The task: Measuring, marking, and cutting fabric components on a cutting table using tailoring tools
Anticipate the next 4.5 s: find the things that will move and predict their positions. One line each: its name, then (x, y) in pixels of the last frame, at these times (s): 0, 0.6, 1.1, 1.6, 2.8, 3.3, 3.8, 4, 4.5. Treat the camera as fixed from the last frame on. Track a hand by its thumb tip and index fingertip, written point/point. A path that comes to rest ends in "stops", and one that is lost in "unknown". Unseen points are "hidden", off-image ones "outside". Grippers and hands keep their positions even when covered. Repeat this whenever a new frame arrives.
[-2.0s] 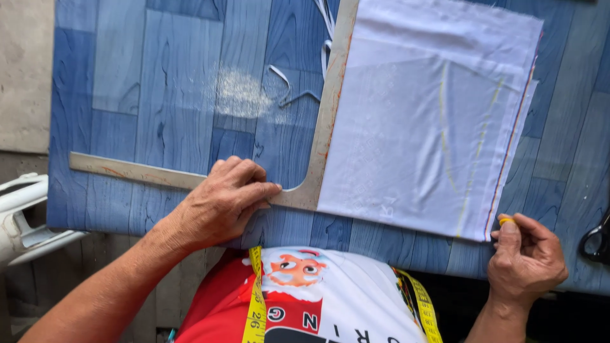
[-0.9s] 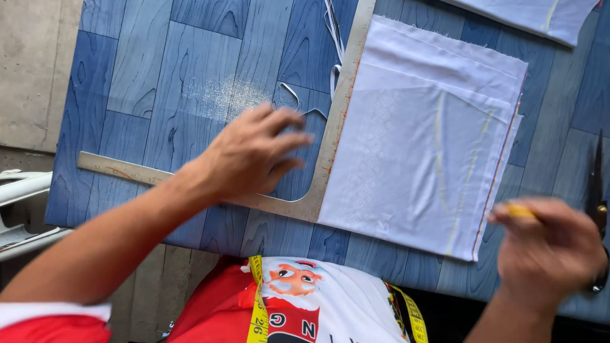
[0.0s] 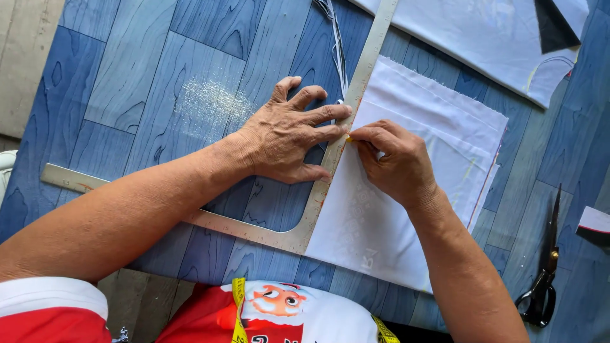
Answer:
metal L-square ruler: (330, 164) (330, 165) (370, 184) outside (319, 162) (302, 154) (301, 153) (301, 153) (317, 147)
yellow tailor's chalk: (350, 139) (571, 290) (420, 336) hidden (457, 286) (449, 260) (448, 258) (448, 258) (458, 249)
left hand: (326, 178)/(338, 131) (290, 209)/(305, 166) (268, 281)/(288, 252) (532, 109)/outside (271, 164)/(288, 147) (256, 156)/(280, 144) (255, 155)/(279, 143) (265, 157)/(279, 143) (264, 157)/(279, 142)
right hand: (355, 137)/(349, 136) (539, 274)/(555, 260) (416, 305)/(405, 286) outside/(532, 336) (416, 271)/(435, 254) (416, 251)/(435, 236) (417, 249)/(435, 236) (417, 249)/(435, 236) (419, 242)/(437, 226)

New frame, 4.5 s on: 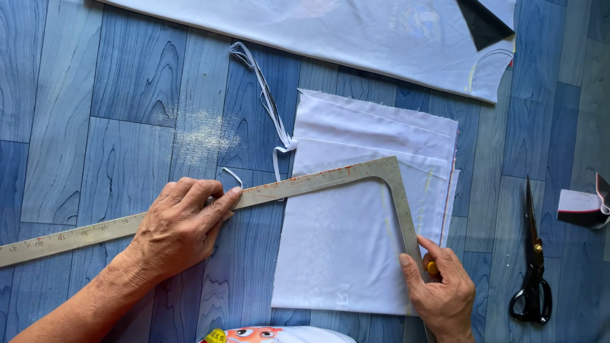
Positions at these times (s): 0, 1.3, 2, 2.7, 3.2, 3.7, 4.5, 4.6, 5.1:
metal L-square ruler: (272, 192) (292, 187) outside (200, 85) stops
yellow tailor's chalk: (433, 268) (454, 280) (490, 259) (483, 247) stops
black and white fabric scrap with red stripe: (584, 206) (584, 206) (584, 206) (575, 292) outside (538, 320) (412, 294) (415, 297) (478, 287)
left hand: (227, 208)/(238, 191) (227, 207)/(234, 187) (189, 7)/outside (307, 243)/(325, 220) outside (546, 294)/(530, 299) (388, 252)/(393, 248) (392, 251)/(392, 251) (493, 278)/(495, 282)
right hand: (404, 258)/(419, 237) (421, 268)/(442, 250) (483, 261)/(484, 239) unknown

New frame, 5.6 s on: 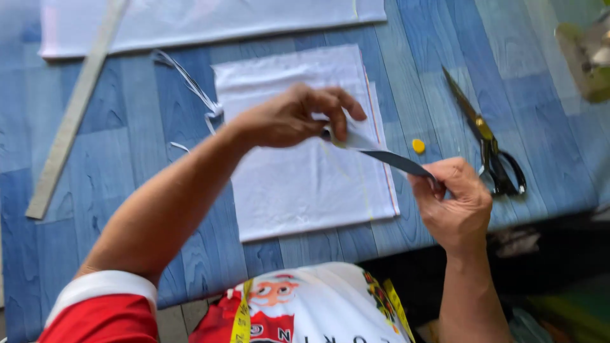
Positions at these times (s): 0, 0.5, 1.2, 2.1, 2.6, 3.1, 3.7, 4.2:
black and white fabric scrap with red stripe: (376, 154) (349, 184) (349, 213) (356, 198) (350, 189) (346, 180) stops
left hand: (332, 127)/(346, 136) (313, 144)/(322, 148) (340, 202)/(340, 204) (346, 185)/(339, 191) (325, 173)/(327, 173) (336, 165)/(331, 165) (332, 162)/(334, 163) (329, 163)/(332, 166)
right hand: (409, 170)/(416, 170) (395, 217)/(382, 208) (363, 232)/(354, 247) (357, 231)/(366, 207) (358, 229)/(365, 205) (360, 227)/(365, 202) (366, 227)/(363, 206) (371, 223)/(363, 203)

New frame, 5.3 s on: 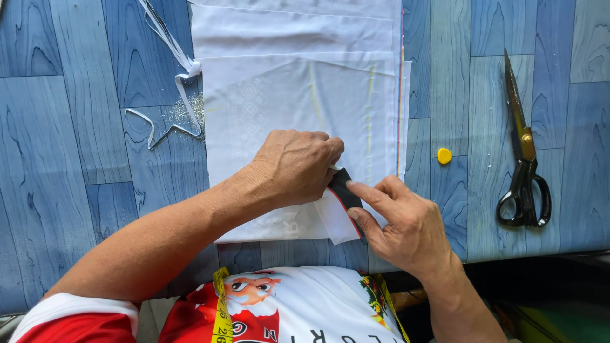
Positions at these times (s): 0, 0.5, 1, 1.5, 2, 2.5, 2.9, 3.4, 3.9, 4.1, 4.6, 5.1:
black and white fabric scrap with red stripe: (341, 200) (334, 191) (329, 185) (329, 181) (325, 173) (323, 163) (320, 154) (320, 154) (325, 161) (323, 160) (321, 161) (319, 160)
left hand: (329, 168)/(327, 162) (319, 145)/(316, 142) (316, 134)/(314, 129) (314, 130)/(314, 123) (312, 124)/(320, 107) (307, 110)/(317, 90) (307, 103)/(320, 77) (309, 97)/(304, 87) (306, 108)/(305, 119) (300, 116)/(304, 118) (287, 118)/(302, 110) (287, 114)/(306, 91)
right hand: (352, 207)/(350, 188) (345, 195)/(346, 180) (329, 184)/(330, 161) (324, 172)/(324, 146) (315, 170)/(320, 137) (311, 170)/(321, 134) (306, 174)/(318, 137) (310, 180)/(320, 133) (314, 181)/(319, 131) (316, 179)/(320, 131) (350, 166)/(357, 117) (438, 152)/(449, 146)

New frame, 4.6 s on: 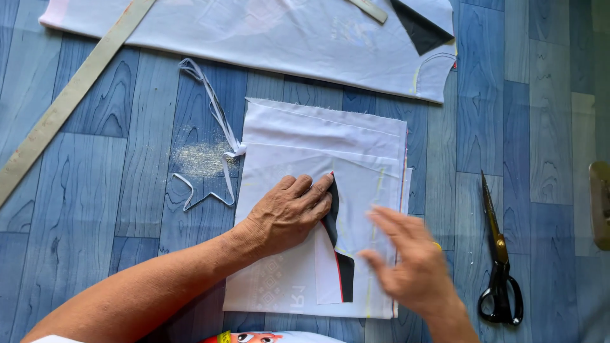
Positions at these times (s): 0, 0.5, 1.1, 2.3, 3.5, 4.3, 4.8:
yellow tailor's chalk: (437, 246) (437, 242) (330, 160) (451, 229) stops
black and white fabric scrap with red stripe: (334, 243) (333, 242) (333, 238) (145, 160) (171, 148) stops
black-handled tailor's scissors: (499, 250) (499, 250) (499, 250) (504, 256) outside outside outside
left hand: (310, 202)/(323, 198) (310, 199)/(329, 183) (312, 198)/(328, 184) (126, 153)/(138, 154) (330, 314)/(347, 276) (335, 327)/(351, 310) (332, 321)/(351, 307)
right hand: (361, 254)/(370, 213) (431, 246)/(439, 242) (330, 157)/(332, 154) (492, 307)/(511, 294) outside outside outside

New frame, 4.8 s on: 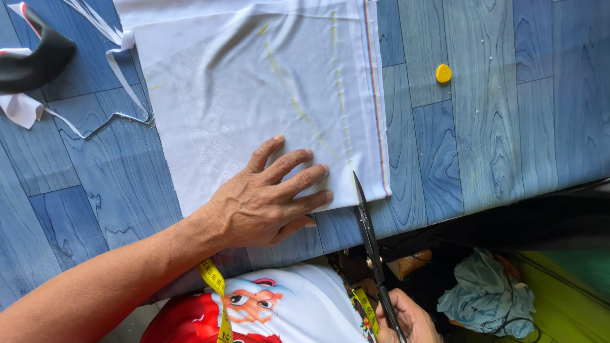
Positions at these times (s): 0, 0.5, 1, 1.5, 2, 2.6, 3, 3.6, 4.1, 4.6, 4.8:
black-handled tailor's scissors: (375, 261) (372, 261) (379, 255) (392, 255) (396, 237) (393, 218) (387, 206) (379, 200) (371, 183) (350, 162) (349, 160)
left hand: (313, 216)/(329, 195) (313, 215)/(328, 194) (313, 215)/(327, 192) (312, 212)/(323, 190) (312, 199)/(320, 185) (306, 195)/(320, 186) (303, 195)/(320, 185) (297, 191)/(316, 181) (293, 193)/(310, 182) (243, 149)/(232, 87) (240, 151)/(231, 87)
right hand: (378, 324)/(379, 316) (365, 323)/(376, 316) (380, 318)/(387, 310) (394, 314)/(407, 308) (399, 291)/(419, 291) (398, 273)/(424, 269) (399, 266)/(416, 255) (385, 256)/(398, 257) (365, 242)/(391, 247) (351, 221)/(366, 228) (342, 216)/(365, 226)

